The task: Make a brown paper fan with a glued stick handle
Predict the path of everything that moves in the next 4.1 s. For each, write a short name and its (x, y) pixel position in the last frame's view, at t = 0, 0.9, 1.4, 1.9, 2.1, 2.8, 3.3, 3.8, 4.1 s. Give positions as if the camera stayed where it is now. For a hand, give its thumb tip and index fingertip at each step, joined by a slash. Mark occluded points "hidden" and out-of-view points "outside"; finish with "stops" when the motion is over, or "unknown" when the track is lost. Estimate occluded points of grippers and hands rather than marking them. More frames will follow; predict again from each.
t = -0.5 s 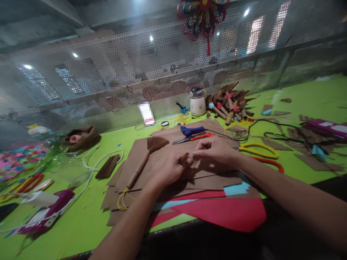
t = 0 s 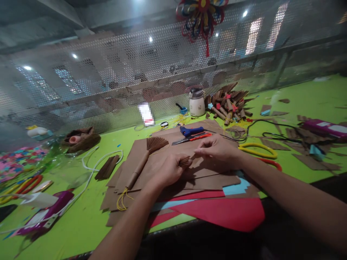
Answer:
tightly pleated brown paper bundle: (185, 162) (173, 152) (173, 150) (183, 163) (184, 163) (186, 167) (183, 166) (191, 167) (191, 168)
accordion-folded brown paper sheet: (194, 155) (190, 146) (196, 147) (190, 162) (190, 159) (189, 159) (189, 161) (191, 159) (192, 160)
left hand: (192, 163)/(188, 172) (187, 154)/(184, 165) (184, 151)/(189, 156) (187, 166)/(185, 169) (181, 165)/(183, 171) (181, 164)/(181, 166) (178, 166)/(178, 167) (183, 164)/(185, 166) (183, 163)/(184, 166)
right hand: (195, 152)/(202, 157) (200, 142)/(198, 143) (195, 153)/(197, 155) (190, 165)/(192, 169) (191, 163)/(191, 166) (196, 162)/(197, 166) (197, 163)/(198, 165) (198, 163)/(195, 164) (200, 163)/(199, 164)

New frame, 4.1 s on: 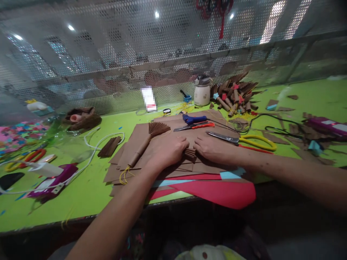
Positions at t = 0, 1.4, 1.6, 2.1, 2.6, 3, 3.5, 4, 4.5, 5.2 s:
tightly pleated brown paper bundle: (190, 153) (173, 137) (175, 138) (179, 139) (179, 139) (179, 139) (176, 136) (177, 136) (172, 135) (179, 141)
accordion-folded brown paper sheet: (192, 145) (187, 143) (189, 142) (189, 143) (189, 138) (191, 137) (190, 133) (192, 135) (194, 130) (187, 146)
left hand: (183, 148)/(184, 150) (186, 143)/(185, 145) (186, 146)/(184, 151) (192, 143)/(190, 149) unknown
right hand: (200, 149)/(198, 150) (197, 137)/(195, 141) (199, 138)/(195, 140) (190, 139)/(193, 143) (191, 136)/(193, 138) (193, 130)/(198, 134) (200, 119)/(197, 125) (196, 128)/(194, 125) (199, 134)/(190, 128) (190, 148)/(194, 153)

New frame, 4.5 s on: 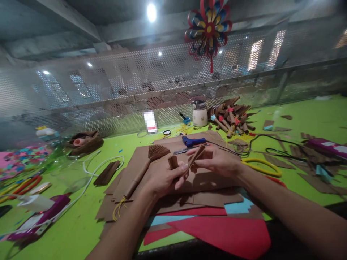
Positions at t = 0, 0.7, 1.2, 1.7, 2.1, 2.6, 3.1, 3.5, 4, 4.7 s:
tightly pleated brown paper bundle: (173, 162) (180, 167) (184, 172) (189, 177) (184, 175) (187, 180) (175, 166) (177, 166) (178, 165) hidden
accordion-folded brown paper sheet: (195, 157) (188, 173) (190, 174) (190, 169) (192, 173) (193, 172) (190, 173) (191, 172) (191, 167) (190, 166)
left hand: (188, 165)/(188, 177) (187, 169)/(184, 173) (186, 175)/(185, 180) (186, 175)/(187, 177) (183, 175)/(181, 180) (182, 178)/(182, 180) (184, 170)/(183, 178) (189, 176)/(185, 186) (193, 174)/(192, 176) unknown
right hand: (199, 162)/(190, 154) (192, 175)/(196, 181) (193, 175)/(192, 178) (195, 174)/(198, 180) (204, 172)/(206, 179) (204, 174)/(204, 176) (201, 172)/(201, 174) (204, 172)/(201, 175) (197, 167)/(196, 170) (196, 167)/(196, 170)

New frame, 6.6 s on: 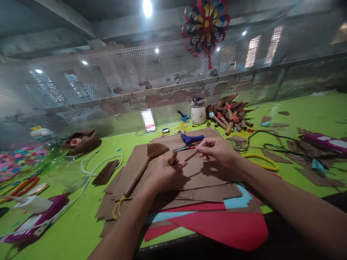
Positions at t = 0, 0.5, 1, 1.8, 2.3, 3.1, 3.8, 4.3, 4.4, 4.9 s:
tightly pleated brown paper bundle: (173, 158) (174, 156) (182, 158) (176, 156) (173, 154) (168, 152) (167, 151) (162, 150) stops
accordion-folded brown paper sheet: (191, 156) (193, 163) (191, 159) (189, 159) (186, 156) (184, 159) (185, 159) (182, 159) stops
left hand: (187, 163)/(182, 170) (188, 161)/(189, 165) (192, 165)/(192, 169) (185, 161)/(185, 164) (183, 156)/(183, 159) (178, 153)/(179, 154) (178, 152)/(177, 155) (173, 151)/(174, 153) (173, 150)/(174, 153) (171, 150)/(171, 154)
right hand: (197, 149)/(200, 152) (196, 154)/(199, 154) (194, 150)/(192, 155) (191, 164)/(187, 154) (191, 162)/(189, 158) (193, 167)/(187, 156) (194, 168)/(187, 157) (190, 170)/(188, 164) (190, 168)/(189, 164) (190, 164)/(193, 167)

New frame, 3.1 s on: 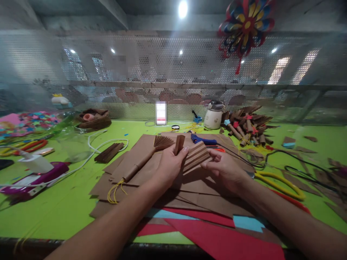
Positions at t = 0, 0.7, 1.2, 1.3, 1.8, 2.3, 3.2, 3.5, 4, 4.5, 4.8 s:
tightly pleated brown paper bundle: (179, 145) (178, 143) (173, 141) (174, 142) (172, 141) (176, 142) (178, 144) (181, 142) (179, 144) (175, 142) (172, 141)
accordion-folded brown paper sheet: (195, 156) (196, 157) (193, 156) (193, 155) (191, 154) (193, 154) (199, 158) (203, 160) (201, 161) (198, 157) (194, 154)
left hand: (190, 148)/(190, 150) (190, 147)/(188, 150) (185, 144)/(184, 148) (186, 144)/(185, 148) (183, 143)/(181, 148) (186, 145)/(183, 151) (187, 148)/(185, 152) (190, 149)/(190, 153) (191, 150)/(189, 153) (188, 148)/(184, 151) (184, 145)/(181, 148)
right hand: (203, 167)/(199, 155) (204, 169)/(198, 155) (201, 169)/(198, 162) (201, 167)/(199, 163) (202, 163)/(203, 167) (208, 149)/(206, 161) (212, 157)/(208, 151) (211, 154)/(208, 152) (210, 155)/(206, 152) (218, 161)/(208, 143) (212, 150)/(206, 140)

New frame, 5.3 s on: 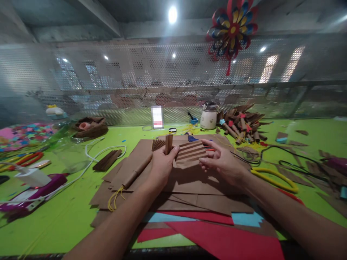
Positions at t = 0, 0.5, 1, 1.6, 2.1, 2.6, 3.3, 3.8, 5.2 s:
tightly pleated brown paper bundle: (169, 144) (168, 144) (171, 145) (167, 144) (166, 143) (168, 144) (169, 145) (175, 148) (187, 157)
accordion-folded brown paper sheet: (191, 154) (191, 154) (193, 153) (191, 156) (189, 157) (191, 156) (192, 159) (194, 161) (200, 169)
left hand: (180, 147)/(178, 151) (180, 147)/(178, 151) (182, 148)/(180, 151) (182, 149)/(179, 151) (181, 148)/(177, 151) (181, 148)/(178, 152) (183, 151)/(181, 151) (188, 154)/(188, 154) (200, 164)/(197, 165)

